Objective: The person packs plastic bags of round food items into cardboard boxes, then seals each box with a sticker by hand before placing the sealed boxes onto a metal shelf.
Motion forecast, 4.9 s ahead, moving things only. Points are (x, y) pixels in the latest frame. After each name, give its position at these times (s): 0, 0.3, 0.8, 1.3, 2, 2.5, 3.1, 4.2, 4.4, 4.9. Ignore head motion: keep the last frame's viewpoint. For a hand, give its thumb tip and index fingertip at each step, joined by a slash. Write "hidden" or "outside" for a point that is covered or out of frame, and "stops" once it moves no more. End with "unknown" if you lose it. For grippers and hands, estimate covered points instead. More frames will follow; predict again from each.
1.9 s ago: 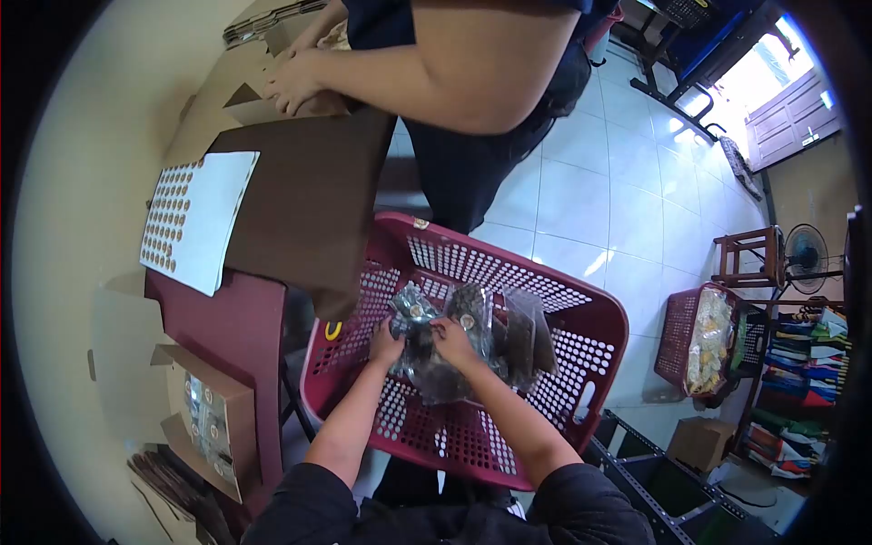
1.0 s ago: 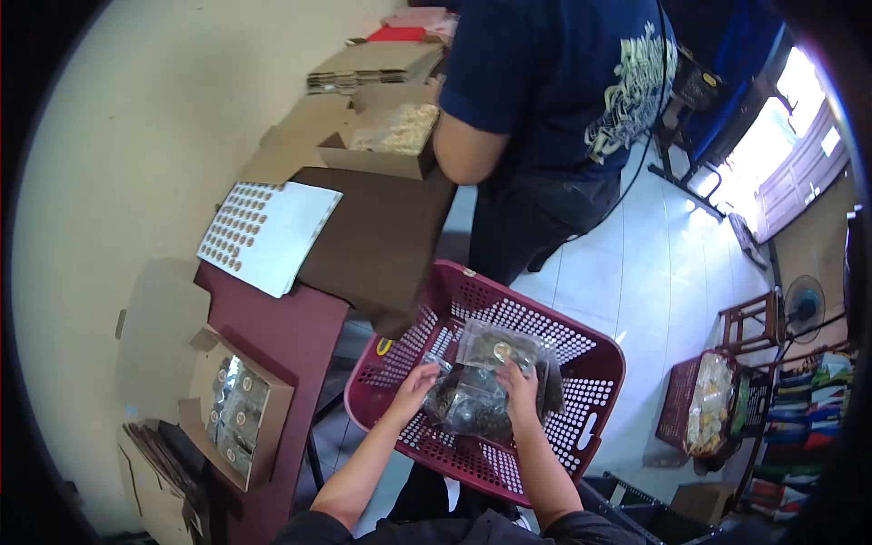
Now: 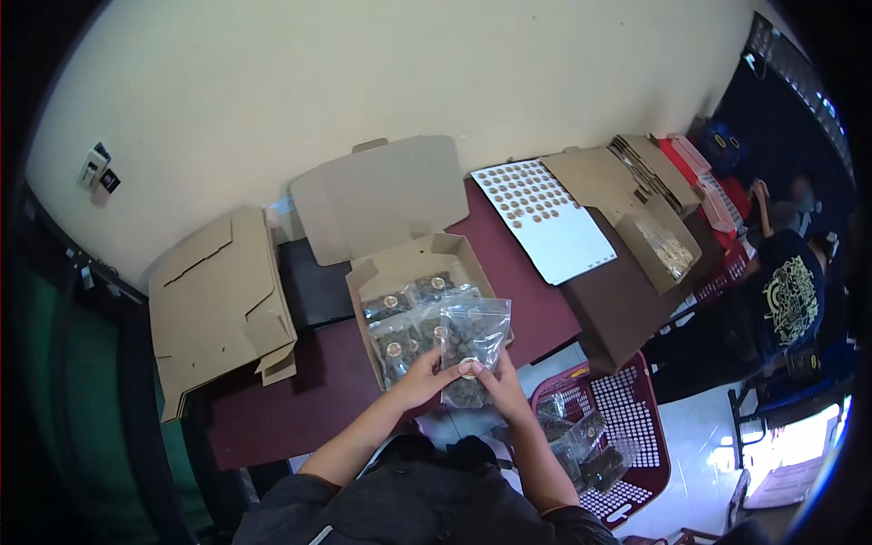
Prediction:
clear zip bag of dark round snacks: (473, 350) (418, 341) (408, 313) (437, 300) (440, 318) (444, 288) (445, 319) (406, 307) (404, 310) (396, 304)
left hand: (466, 371)/(467, 353) (401, 343)/(406, 334) (392, 322)/(386, 311) (448, 324)/(408, 293) (422, 295)/(420, 297) (429, 296)/(417, 270) (432, 298)/(432, 296) (379, 296)/(374, 288) (395, 316)/(389, 303) (412, 324)/(395, 303)
right hand: (476, 365)/(482, 339) (427, 339)/(418, 334) (416, 318)/(405, 320) (440, 293)/(431, 292) (439, 290)/(434, 294) (446, 272)/(434, 258) (452, 287)/(449, 291) (422, 292)/(426, 293) (422, 293)/(427, 287) (499, 294)/(498, 287)

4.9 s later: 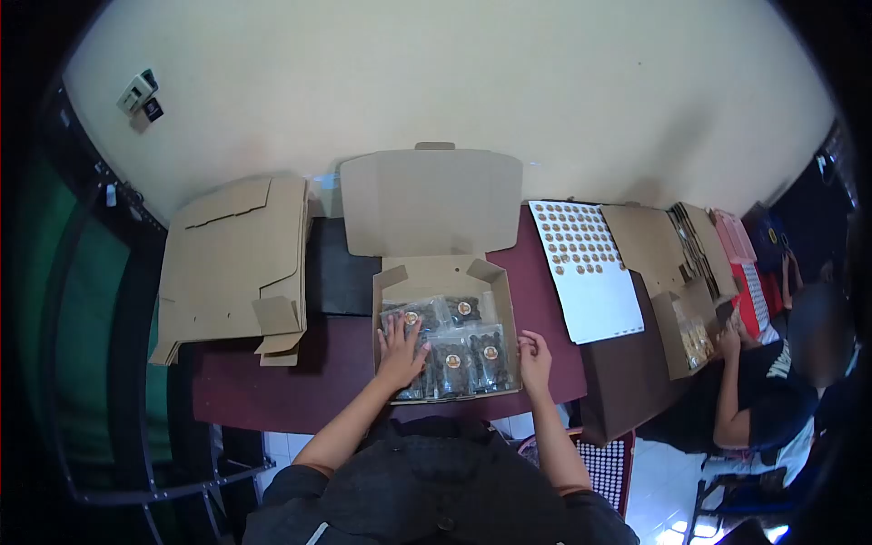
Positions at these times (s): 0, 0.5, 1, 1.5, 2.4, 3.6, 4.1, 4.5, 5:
clear zip bag of dark round snacks: hidden (533, 459) (533, 459) (529, 456) (589, 470) (372, 368) (408, 348) (417, 350) (423, 367)
left hand: (427, 348)/(417, 321) (499, 461)/(518, 436) (544, 482)/(557, 474) (515, 444)/(505, 448) (567, 486)/(585, 451) (352, 372)/(355, 356) (388, 348)/(397, 334) (390, 344)/(403, 332) (399, 359)/(408, 350)
right hand: (523, 343)/(524, 335) (535, 470)/(535, 465) (545, 527)/(547, 523) (545, 462)/(552, 457) (599, 483)/(593, 483) (385, 372)/(376, 362) (425, 351)/(413, 346) (437, 349)/(421, 350) (444, 341)/(436, 335)

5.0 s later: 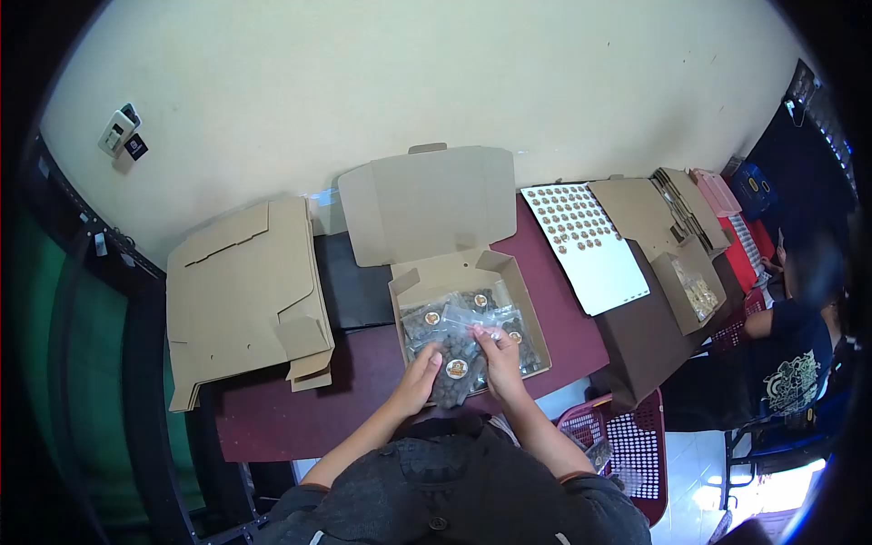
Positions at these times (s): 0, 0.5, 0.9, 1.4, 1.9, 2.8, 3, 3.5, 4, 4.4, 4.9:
clear zip bag of dark round snacks: (462, 360) (446, 390) (448, 359) (443, 369) (483, 329) (478, 309) (479, 300) (479, 311) stops
left hand: (439, 356)/(443, 346) (426, 371)/(430, 374) (449, 365)/(436, 331) (428, 351)/(432, 347) (479, 396)/(473, 340) (387, 308)/(387, 298) (380, 308)/(380, 294) (405, 288)/(400, 276) (389, 286)/(403, 287) (395, 285)/(405, 285) (395, 287)/(394, 281)
right hand: (478, 331)/(468, 327) (464, 376)/(455, 378) (451, 357)/(448, 335) (450, 347)/(449, 342) (511, 305)/(503, 295) (507, 281)/(510, 267) (512, 270)/(513, 253) (482, 308)/(476, 284) (500, 253)/(502, 242) (493, 261)/(492, 261) (495, 240)/(490, 252)

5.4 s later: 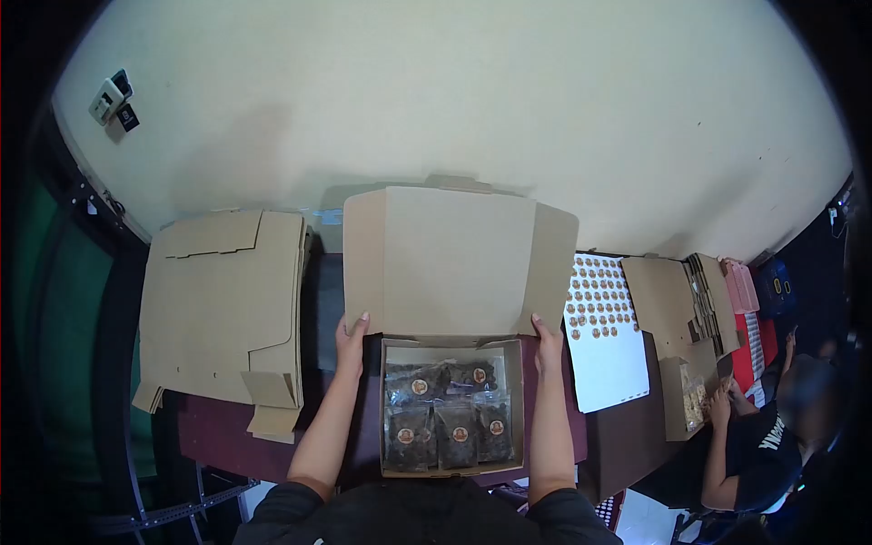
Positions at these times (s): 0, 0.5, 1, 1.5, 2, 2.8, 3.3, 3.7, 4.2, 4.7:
brown cardboard box with hinged lid: (451, 403) (452, 413) (457, 410) (460, 350) stops
left hand: (366, 316)/(363, 308) (390, 392)/(380, 372) (369, 426)/(383, 420) (401, 366)/(391, 341) (406, 436)/(415, 407) (452, 405)/(456, 377) (445, 403)/(451, 376) (503, 393)/(514, 365) (556, 346)/(570, 327) (553, 339)/(568, 320)
right hand: (536, 317)/(541, 307) (516, 385)/(525, 376) (539, 417)/(522, 412) (511, 379)/(530, 361) (466, 418)/(468, 389) (468, 414)/(471, 392) (558, 387)/(560, 378) (576, 339)/(580, 333) stops

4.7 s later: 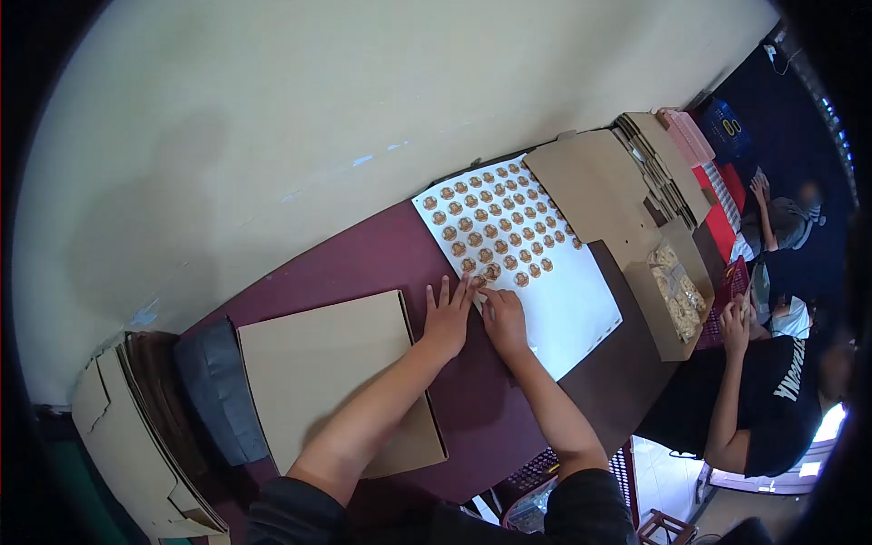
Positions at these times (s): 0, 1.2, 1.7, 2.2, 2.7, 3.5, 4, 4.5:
round orange logo sticker: (478, 282) (375, 479) (373, 486) (367, 487) (371, 476) (369, 478) (367, 480) (365, 468)
left hand: (459, 318)/(471, 283) (329, 484)/(324, 465) (339, 497)/(331, 475) (352, 467)/(347, 450) unknown
right hand: (487, 307)/(485, 293) (387, 482)/(384, 479) (382, 489)/(386, 486) (375, 489)/(382, 484) (375, 478)/(380, 479) (375, 478)/(381, 474) (386, 478)/(400, 480) (364, 463)/(373, 475)

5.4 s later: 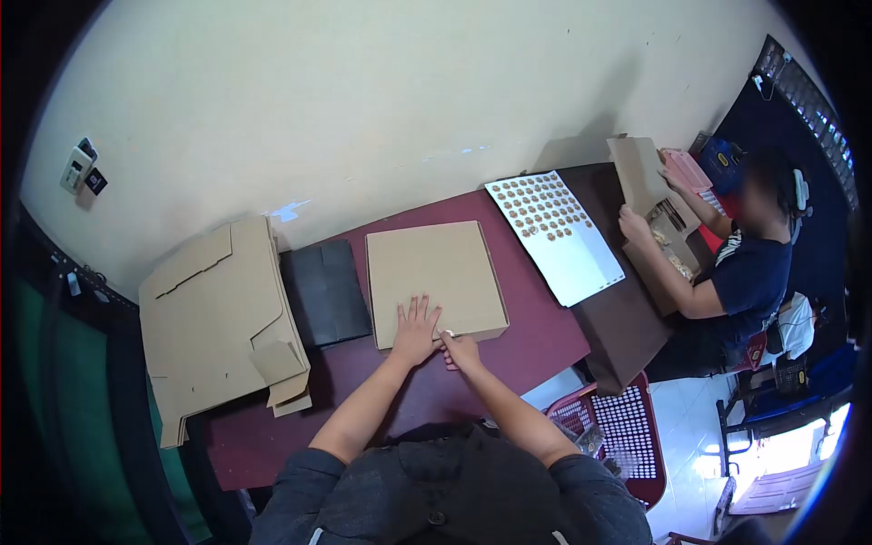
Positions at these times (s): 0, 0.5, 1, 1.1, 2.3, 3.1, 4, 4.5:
brown cardboard box with hinged lid: (435, 285) (435, 285) (435, 285) (435, 285) (285, 290) hidden hidden hidden
round orange logo sticker: (447, 334) (444, 334) (446, 337) (446, 337) (379, 406) (122, 530) hidden hidden
left hand: (443, 339)/(438, 305) (444, 339)/(438, 306) (446, 342)/(437, 306) (447, 343)/(437, 306) (306, 461)/(187, 398) unknown
right hand: (440, 330)/(444, 350) (442, 329)/(441, 349) (448, 336)/(445, 354) (453, 339)/(452, 357) (452, 377)/(526, 267) (113, 483)/(73, 403) (36, 315)/(31, 270) (43, 272)/(42, 250)

